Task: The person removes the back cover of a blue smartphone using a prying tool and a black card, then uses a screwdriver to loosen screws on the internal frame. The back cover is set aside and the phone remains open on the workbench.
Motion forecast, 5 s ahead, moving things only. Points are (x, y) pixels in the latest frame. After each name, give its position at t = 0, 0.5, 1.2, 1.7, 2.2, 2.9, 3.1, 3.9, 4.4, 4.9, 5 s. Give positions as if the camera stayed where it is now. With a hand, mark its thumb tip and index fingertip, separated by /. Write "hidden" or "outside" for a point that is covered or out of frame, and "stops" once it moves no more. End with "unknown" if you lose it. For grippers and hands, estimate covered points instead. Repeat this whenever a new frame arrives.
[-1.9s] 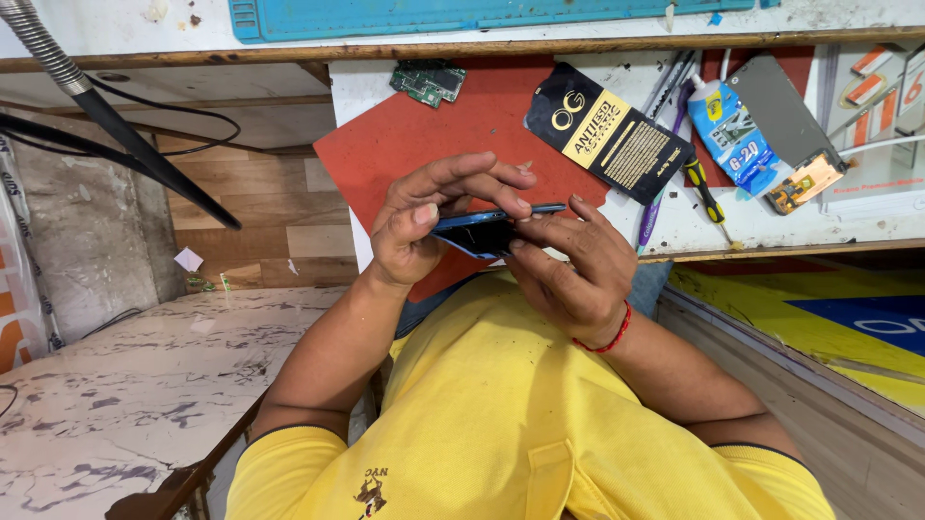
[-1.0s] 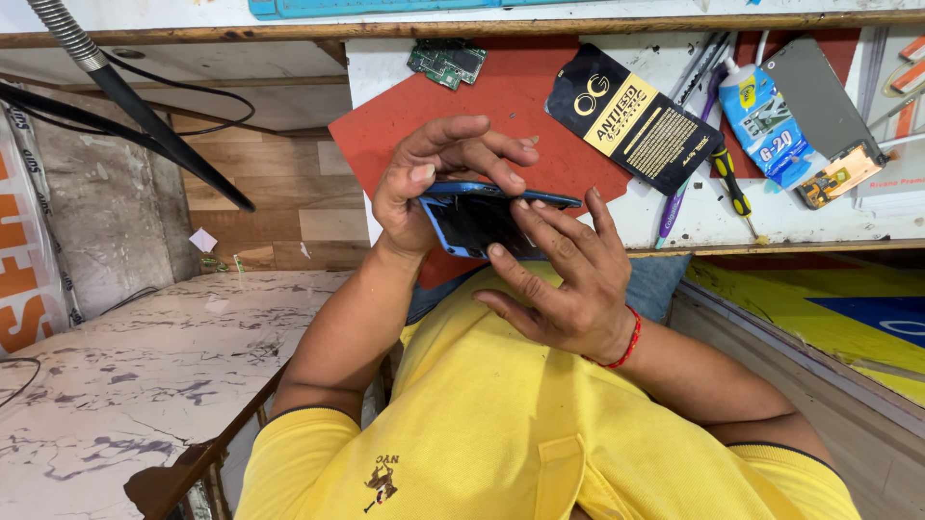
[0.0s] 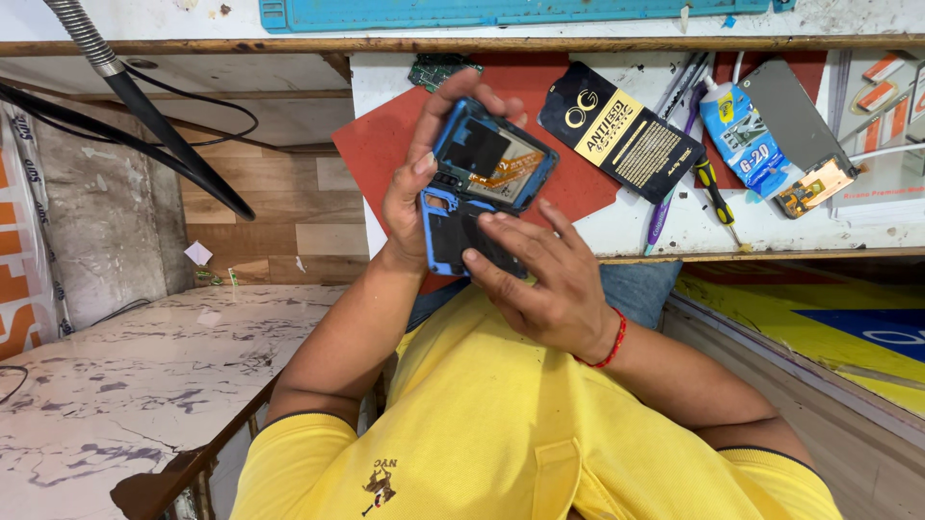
blue smartphone: (494, 155) (482, 166) (489, 171) (479, 158) (482, 166) (452, 162) (464, 178) (460, 187) (469, 189) (481, 195) (484, 194)
blue phone back cover: (480, 237) (465, 235) (470, 278) (470, 290) (481, 334) (631, 64) outside outside stops
thin black strip: hidden hidden hidden (504, 221) (504, 240) hidden hidden hidden hidden hidden hidden
left hand: (426, 163)/(470, 85) (412, 167)/(434, 85) (410, 159)/(443, 85) (401, 156)/(428, 75) (399, 155)/(431, 82) (368, 157)/(384, 84) (386, 177)/(396, 108) (390, 183)/(399, 120) (400, 188)/(405, 123) (462, 237)/(425, 149) (455, 243)/(432, 158)
right hand: (486, 281)/(466, 256) (499, 277)/(470, 249) (502, 304)/(484, 291) (504, 311)/(486, 301) (517, 344)/(505, 338) (672, 120)/(650, 84) (683, 13)/outside (511, 244)/(516, 238) (514, 246)/(533, 217) (524, 228)/(530, 221) (526, 228)/(531, 223)

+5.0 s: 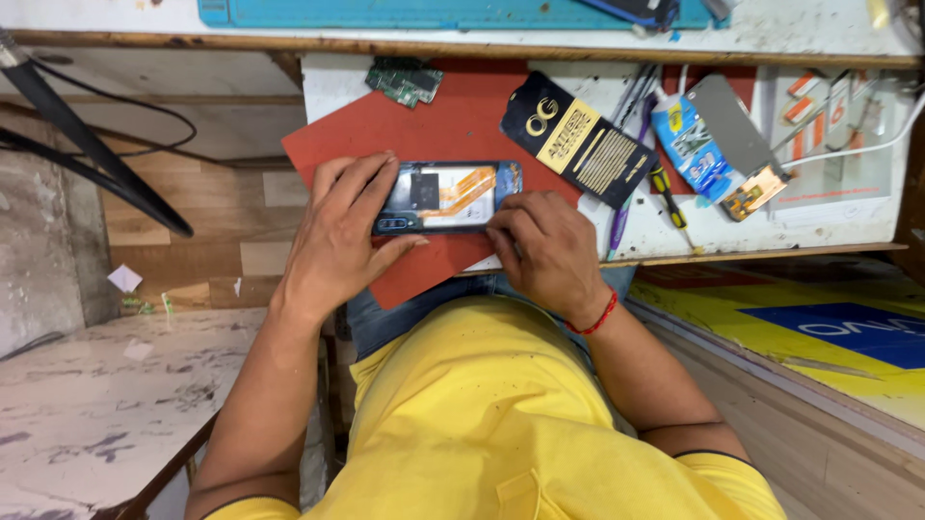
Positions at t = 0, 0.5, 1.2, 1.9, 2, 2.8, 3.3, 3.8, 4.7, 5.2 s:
yellow and black screwdriver: (669, 201) (669, 201) (669, 201) (669, 201) (669, 201) (669, 201) (669, 201) (669, 201) (669, 201) (748, 157)
blue glue tube: (692, 147) (692, 147) (692, 147) (692, 147) (692, 147) (692, 147) (692, 147) (692, 147) (764, 136) (749, 133)
thin black strip: hidden (414, 264) (447, 223) (449, 227) (450, 226) (476, 202) hidden hidden hidden hidden
left hand: (418, 249)/(393, 158) (412, 247)/(389, 170) (424, 247)/(423, 225) (385, 267)/(370, 266) (323, 272)/(315, 278) (378, 190)/(369, 177) (188, 207)/(222, 228) (249, 187)/(244, 195) (414, 252)/(387, 174) (425, 232)/(404, 157)
right hand: (492, 232)/(498, 226) (422, 311)/(423, 304) (468, 235)/(464, 228) (471, 217)/(476, 213) (472, 218)/(476, 213) (506, 204)/(508, 196) (540, 170)/(538, 176) (713, 169)/(711, 166) (732, 175)/(750, 150) (726, 166)/(775, 118)

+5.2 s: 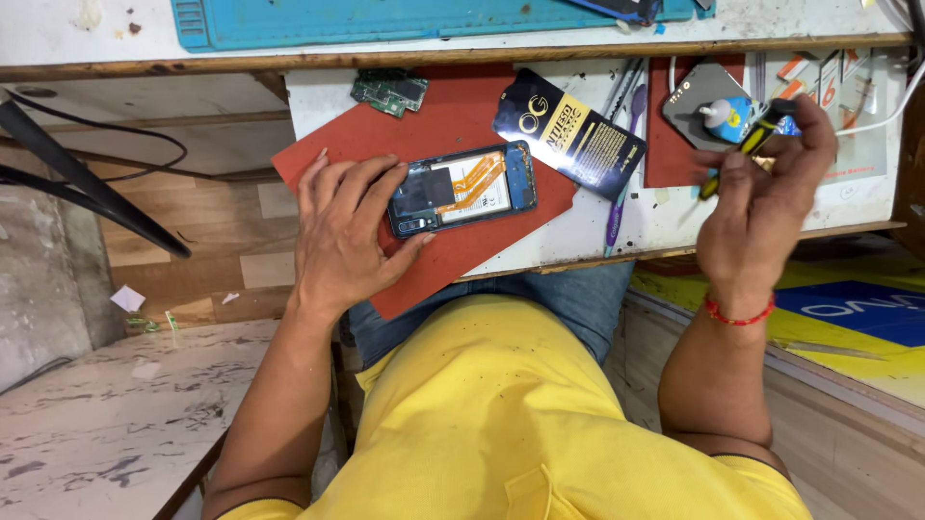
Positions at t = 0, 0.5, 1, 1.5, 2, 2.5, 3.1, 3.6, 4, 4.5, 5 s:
blue phone back cover: (619, 9) outside (385, 23) outside (397, 7) stops
yellow and black screwdriver: (744, 149) outside outside outside (527, 89) (495, 174) (459, 174) (404, 169) (434, 148) (410, 154) (417, 158)
left hand: (426, 241)/(400, 169) (423, 260)/(394, 179) (418, 257)/(391, 174) (417, 256)/(390, 176) (414, 247)/(387, 176) (413, 254)/(385, 193) (411, 254)/(381, 191) (411, 249)/(379, 189) (429, 241)/(403, 182) (413, 236)/(383, 185) (391, 213)/(381, 188)
right hand: (723, 160)/(769, 109) (602, 18)/outside (433, 67)/outside (401, 25)/outside (484, 89)/(488, 85) (503, 168)/(523, 151) (470, 164)/(475, 169) (434, 177)/(434, 163) (463, 164)/(448, 137) (436, 167)/(425, 149) (418, 171)/(413, 140)

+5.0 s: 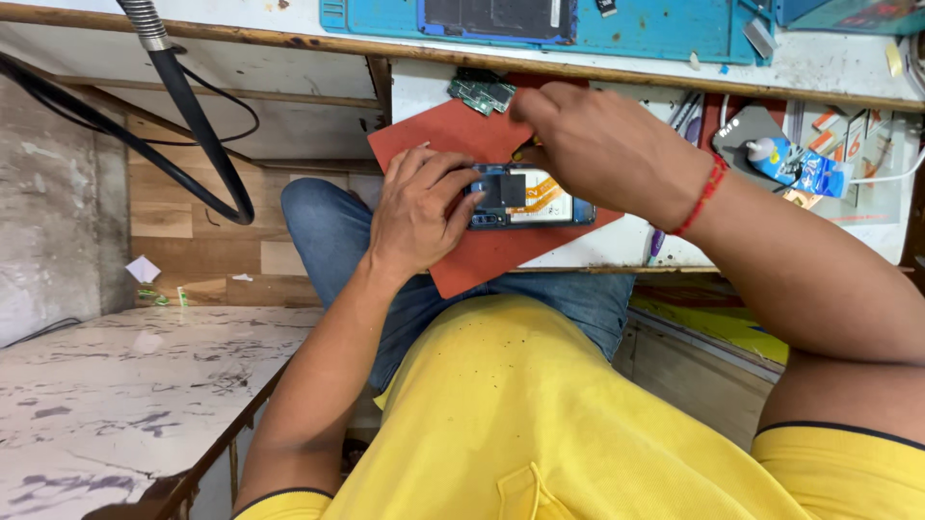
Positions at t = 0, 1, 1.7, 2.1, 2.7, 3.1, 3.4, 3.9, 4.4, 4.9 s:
yellow and black screwdriver: (526, 147) (600, 160) (595, 164) (608, 155) (599, 156) (587, 176) (581, 163) (581, 172) (575, 169) (545, 147)
left hand: (480, 197)/(476, 174) (516, 160)/(508, 154) (488, 123)/(477, 127) (536, 169)/(532, 156) (462, 132)/(459, 128) (444, 135)/(421, 128) (516, 168)/(513, 159) (501, 149)/(498, 147) (492, 148)/(488, 145) (487, 132)/(469, 141)
right hand: (524, 159)/(525, 132) (610, 165)/(616, 155) (601, 169)/(607, 162) (616, 161)/(624, 156) (611, 163)/(613, 157) (589, 171)/(606, 170) (588, 166)/(604, 165) (586, 175)/(604, 176) (574, 173)/(593, 175) (550, 165)/(555, 139)

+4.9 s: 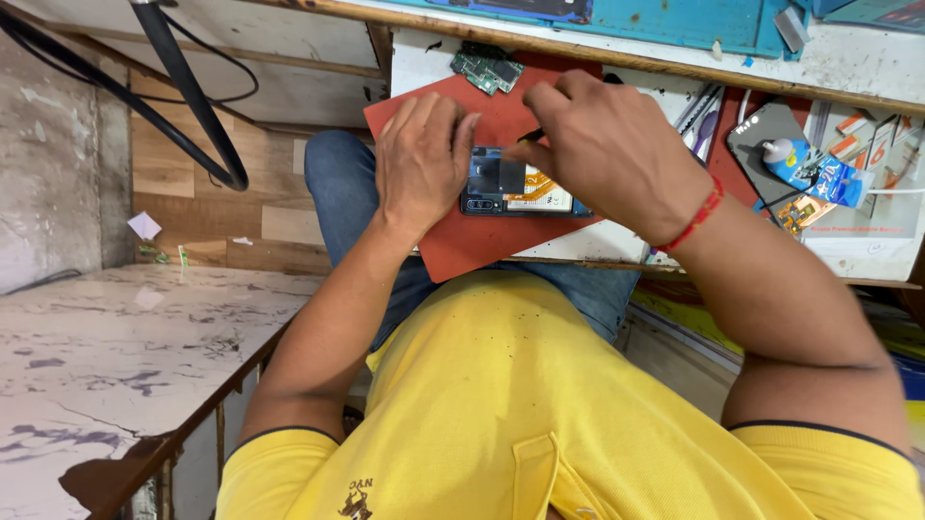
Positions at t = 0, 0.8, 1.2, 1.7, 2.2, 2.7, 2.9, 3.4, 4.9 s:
yellow and black screwdriver: (532, 137) (544, 127) (553, 126) (562, 121) (550, 134) (566, 152) (563, 151) (561, 154) (512, 144)
left hand: (475, 116)/(457, 125) (476, 145)/(472, 143) (472, 149)/(471, 143) (476, 135)/(470, 129) (462, 141)/(462, 139) (459, 122)/(441, 128) (468, 136)/(468, 123) (474, 140)/(473, 131) (476, 147)/(474, 142)
right hand: (536, 157)/(543, 130) (545, 128)/(558, 115) (556, 128)/(567, 120) (574, 117)/(581, 111) (562, 131)/(570, 128) (570, 156)/(580, 150) (565, 157)/(575, 151) (561, 160)/(573, 156) (521, 144)/(522, 124)

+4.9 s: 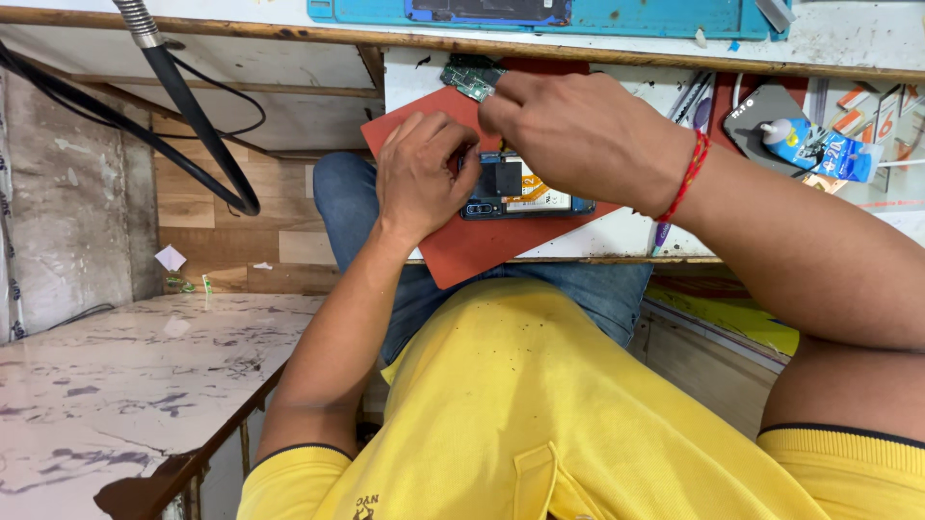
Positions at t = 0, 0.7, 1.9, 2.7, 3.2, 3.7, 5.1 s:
blue smartphone: (526, 185) (526, 185) (531, 176) (523, 163) (521, 172) (533, 170) (533, 170)
yellow and black screwdriver: (506, 142) (593, 145) (558, 183) (525, 125) (502, 118) (478, 110) (482, 112)
left hand: (473, 150)/(470, 145) (495, 166)/(497, 143) (489, 217)/(464, 156) (485, 202)/(470, 153) (482, 199)/(468, 149) (477, 138)/(466, 136) (477, 144)/(469, 144)
right hand: (515, 141)/(514, 121) (596, 153)/(603, 131) (565, 183)/(586, 182) (523, 125)/(540, 125) (502, 123)/(492, 111) (487, 104)/(495, 90) (491, 106)/(499, 93)

